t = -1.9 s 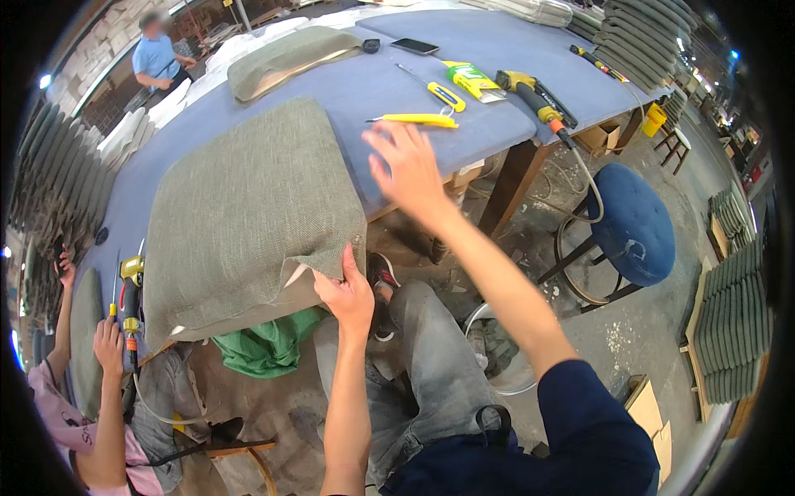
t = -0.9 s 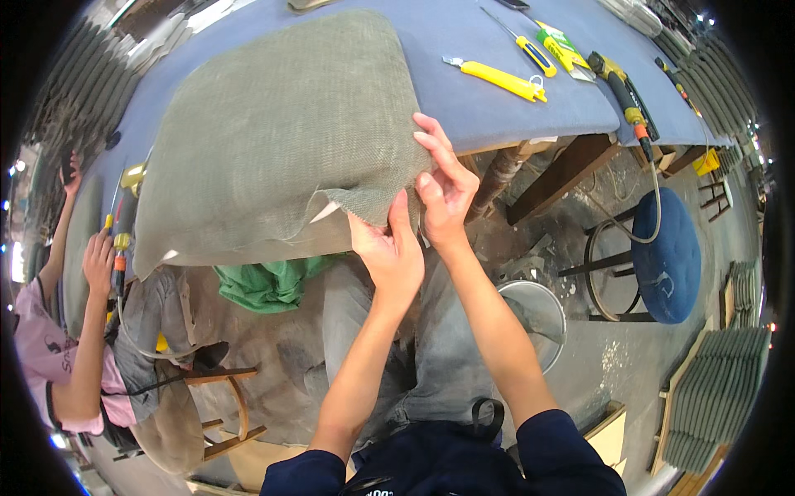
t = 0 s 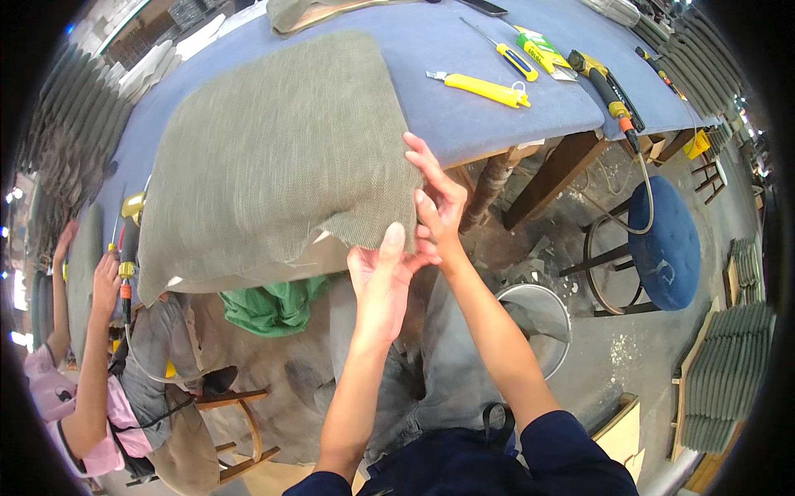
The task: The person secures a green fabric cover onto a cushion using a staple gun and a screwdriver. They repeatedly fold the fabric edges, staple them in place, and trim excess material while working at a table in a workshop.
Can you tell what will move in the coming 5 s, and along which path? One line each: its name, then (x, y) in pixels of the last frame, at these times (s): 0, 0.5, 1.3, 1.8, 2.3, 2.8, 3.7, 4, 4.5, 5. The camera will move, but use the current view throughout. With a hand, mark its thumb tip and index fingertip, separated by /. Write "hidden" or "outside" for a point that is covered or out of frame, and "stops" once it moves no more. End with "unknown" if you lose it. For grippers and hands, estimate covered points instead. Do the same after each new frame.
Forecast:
green fabric-covered cushion: (280, 161) (276, 157) (270, 153) (269, 151) (283, 147) (294, 132) (269, 157) (272, 159) (277, 164) (287, 161)
yellow pneumatic staple gun: (602, 87) (602, 87) (602, 87) (602, 87) (602, 87) (611, 88) (651, 116) (542, 264) (472, 246) (469, 247)
left hand: (389, 225)/(410, 216) (389, 205)/(407, 199) (400, 216)/(398, 212) (403, 217)/(399, 212) (419, 188)/(402, 172) (416, 192)/(415, 193) (433, 195)/(417, 181) (429, 192)/(417, 177) (423, 204)/(420, 194) (421, 202)/(417, 194)
right hand: (413, 194)/(407, 155) (412, 193)/(408, 154) (410, 203)/(412, 161) (411, 200)/(412, 155) (423, 170)/(426, 134) (594, 80)/(601, 65) (645, 94)/(638, 91) (532, 260)/(528, 229) (440, 261)/(447, 257) (437, 259)/(444, 241)

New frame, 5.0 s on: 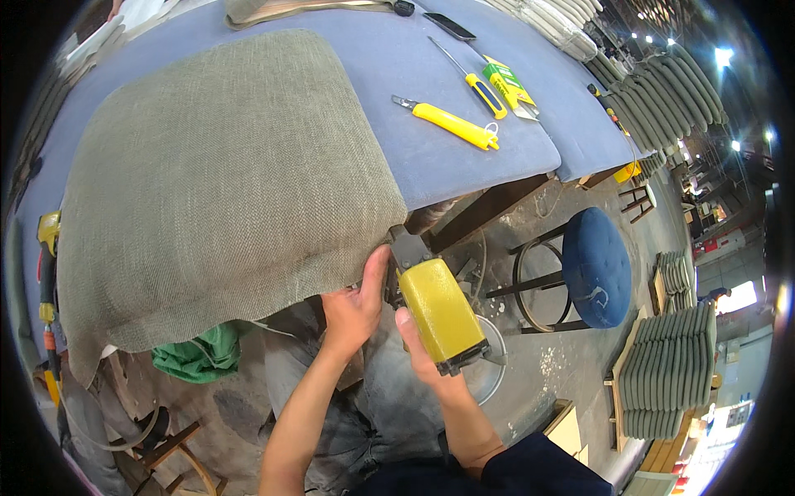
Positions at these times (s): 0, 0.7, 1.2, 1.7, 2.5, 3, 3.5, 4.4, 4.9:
green fabric-covered cushion: (224, 192) (208, 175) (212, 180) (208, 183) (192, 170) (190, 165) (203, 177) (201, 184) (192, 183)
yellow pneumatic staple gun: (434, 308) (512, 267) (558, 123) (573, 127) stops
yellow and blue screwdriver: (477, 87) (477, 87) (477, 87) (477, 87) (477, 87) (477, 87) (477, 87) (510, 137) (534, 79)
left hand: (379, 254)/(373, 242) (365, 242)/(357, 243) (366, 245)/(355, 240) (365, 278)/(369, 280) (398, 175)/(380, 173) (395, 216)/(394, 171) (378, 234)/(389, 158) (389, 227)/(388, 160) (394, 230)/(396, 164)
right hand: (395, 316)/(403, 297) (468, 292)/(497, 256) (549, 117)/(557, 107) (547, 173)/(557, 157) (357, 249)/(334, 268) (359, 247)/(340, 273) (496, 90)/(504, 88) (453, 157)/(475, 121) (525, 80)/(529, 66)

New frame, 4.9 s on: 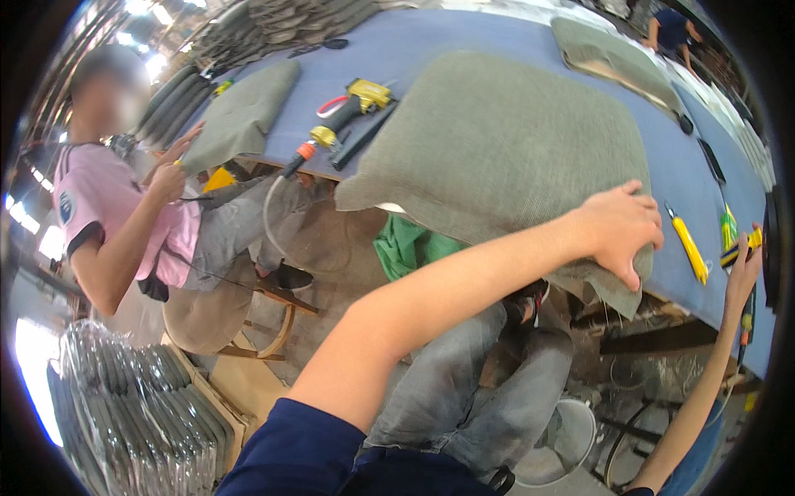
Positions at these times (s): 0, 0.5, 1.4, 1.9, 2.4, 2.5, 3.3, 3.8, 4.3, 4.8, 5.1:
green fabric-covered cushion: (509, 159) (512, 156) (545, 152) (548, 143) (539, 171) stops
yellow and blue screwdriver: (749, 243) (719, 241) (715, 253) stops
left hand: (632, 289)/(655, 248) (633, 291)/(656, 247) (654, 256)/(647, 246) (611, 273)/(661, 258) (622, 282)/(683, 255) (631, 285)/(685, 246) (633, 130)/(639, 143) (642, 132)/(646, 133) (673, 160)/(651, 83) (667, 151)/(648, 84) (645, 134)/(651, 150)
right hand: (744, 241)/(750, 230) (722, 251)/(727, 242) (608, 287)/(582, 303) (604, 285)/(583, 290) (752, 272)/(759, 267) (742, 276)/(755, 269) (745, 287)/(747, 289) (746, 287)/(747, 290) (744, 285)/(745, 287) stops

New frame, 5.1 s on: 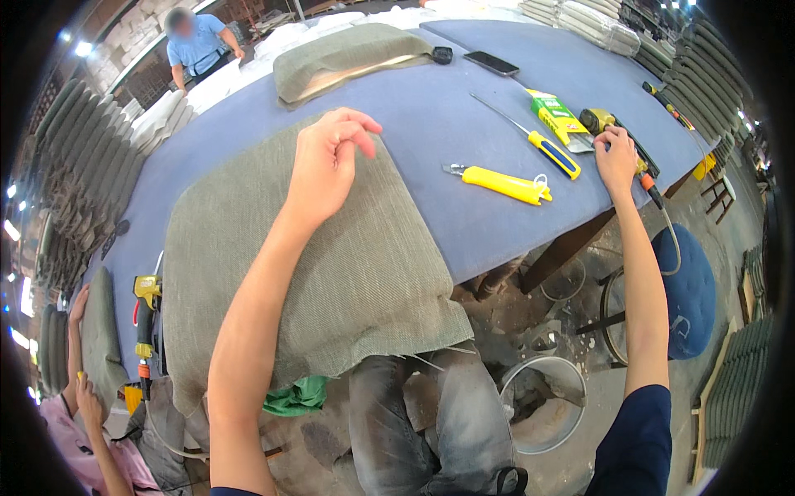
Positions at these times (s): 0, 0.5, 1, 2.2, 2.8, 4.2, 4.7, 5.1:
green fabric-covered cushion: (308, 254) (308, 254) (308, 254) (284, 240) (288, 269) stops
yellow pneumatic staple gun: (617, 140) (617, 140) (617, 140) (617, 140) (617, 140) (600, 131) (597, 192) (588, 246)
left hand: (351, 140)/(369, 148) (333, 136)/(357, 144) (356, 142)/(362, 151) (182, 319)/(162, 302) (231, 332)/(211, 292) (471, 305)/(506, 232) (484, 287)/(509, 222) (515, 277)/(543, 212)
right hand: (600, 141)/(602, 142) (600, 141)/(601, 141) (617, 150)/(620, 146) (437, 193)/(431, 187) (478, 329)/(477, 323) (602, 191)/(596, 186) unknown

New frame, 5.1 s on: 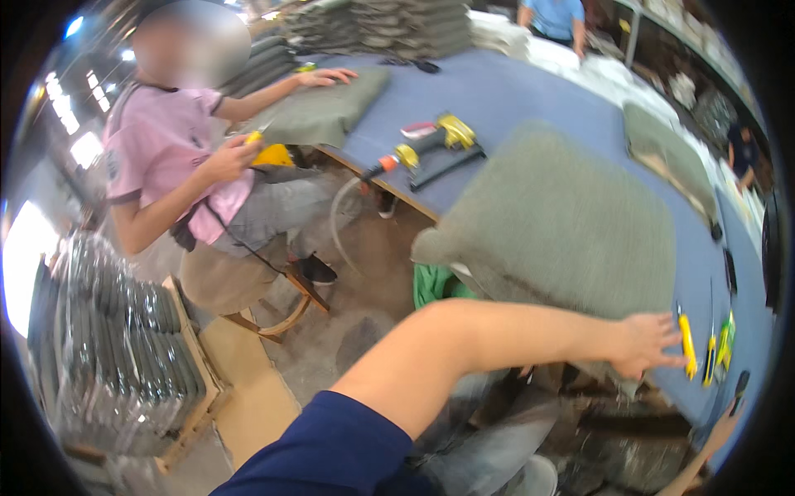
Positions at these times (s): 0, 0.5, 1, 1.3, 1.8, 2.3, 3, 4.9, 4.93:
green fabric-covered cushion: (562, 238) (570, 252) (563, 252) (563, 248) (566, 249) (569, 242) (577, 250) (566, 256) (566, 256)
yellow pneumatic staple gun: (672, 409) (636, 436) (601, 412) (601, 407) (596, 408) (587, 386) (593, 405) (716, 385) (716, 385)
yellow and blue screwdriver: (711, 350) (711, 350) (711, 350) (711, 350) (711, 350) (711, 350) (711, 350) (693, 325) (695, 323)
left hand: (632, 379)/(677, 359) (622, 360)/(676, 347) (615, 347)/(655, 346) (612, 347)/(637, 347) (610, 350)/(636, 353) (609, 336)/(637, 347) (615, 343)/(646, 344) (599, 176)/(607, 175) (595, 172)/(602, 173)

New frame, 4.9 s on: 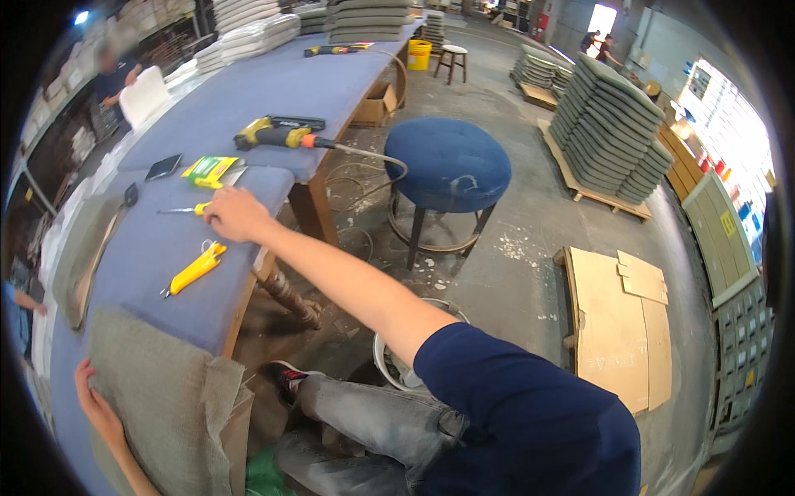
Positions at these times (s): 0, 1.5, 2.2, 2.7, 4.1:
yellow and blue screwdriver: (201, 210) (313, 426) (320, 444) (336, 433) (329, 426)
left hand: (97, 379)/(96, 366) (109, 377)/(100, 363) stops
right hand: (220, 222)/(215, 223) (324, 434)/(314, 410) (357, 436)/(338, 413) (372, 423)/(352, 403) (367, 408)/(349, 395)

